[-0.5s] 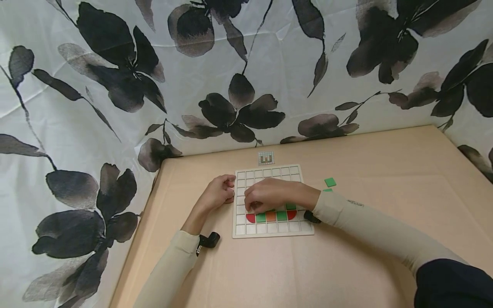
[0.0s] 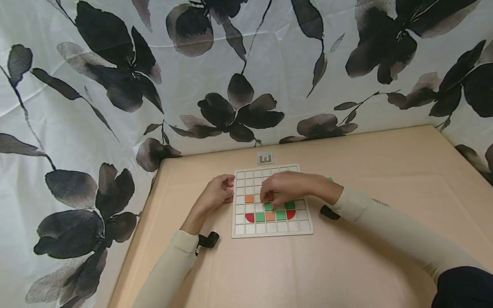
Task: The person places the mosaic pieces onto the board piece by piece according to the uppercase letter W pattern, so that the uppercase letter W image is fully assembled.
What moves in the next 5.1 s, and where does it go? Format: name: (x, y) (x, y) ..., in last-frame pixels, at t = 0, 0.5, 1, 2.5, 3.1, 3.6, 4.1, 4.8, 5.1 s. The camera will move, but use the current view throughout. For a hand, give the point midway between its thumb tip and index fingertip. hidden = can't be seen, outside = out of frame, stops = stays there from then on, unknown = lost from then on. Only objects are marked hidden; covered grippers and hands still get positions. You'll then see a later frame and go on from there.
right hand: (266, 207) (286, 199) (310, 193) (336, 182) (334, 186) (333, 188) (334, 187) (331, 183) (325, 181)

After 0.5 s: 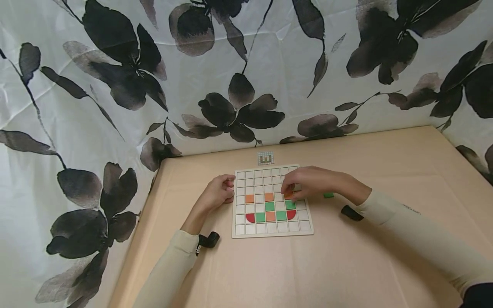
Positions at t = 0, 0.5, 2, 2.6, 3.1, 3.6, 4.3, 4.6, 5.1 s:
green square tile: hidden hidden (336, 180) (333, 183) (333, 184) (333, 184) (329, 181) (324, 178) (315, 179)
right hand: (287, 199) (311, 194) (337, 183) (335, 186) (334, 188) (335, 188) (331, 183) (326, 181) (316, 181)

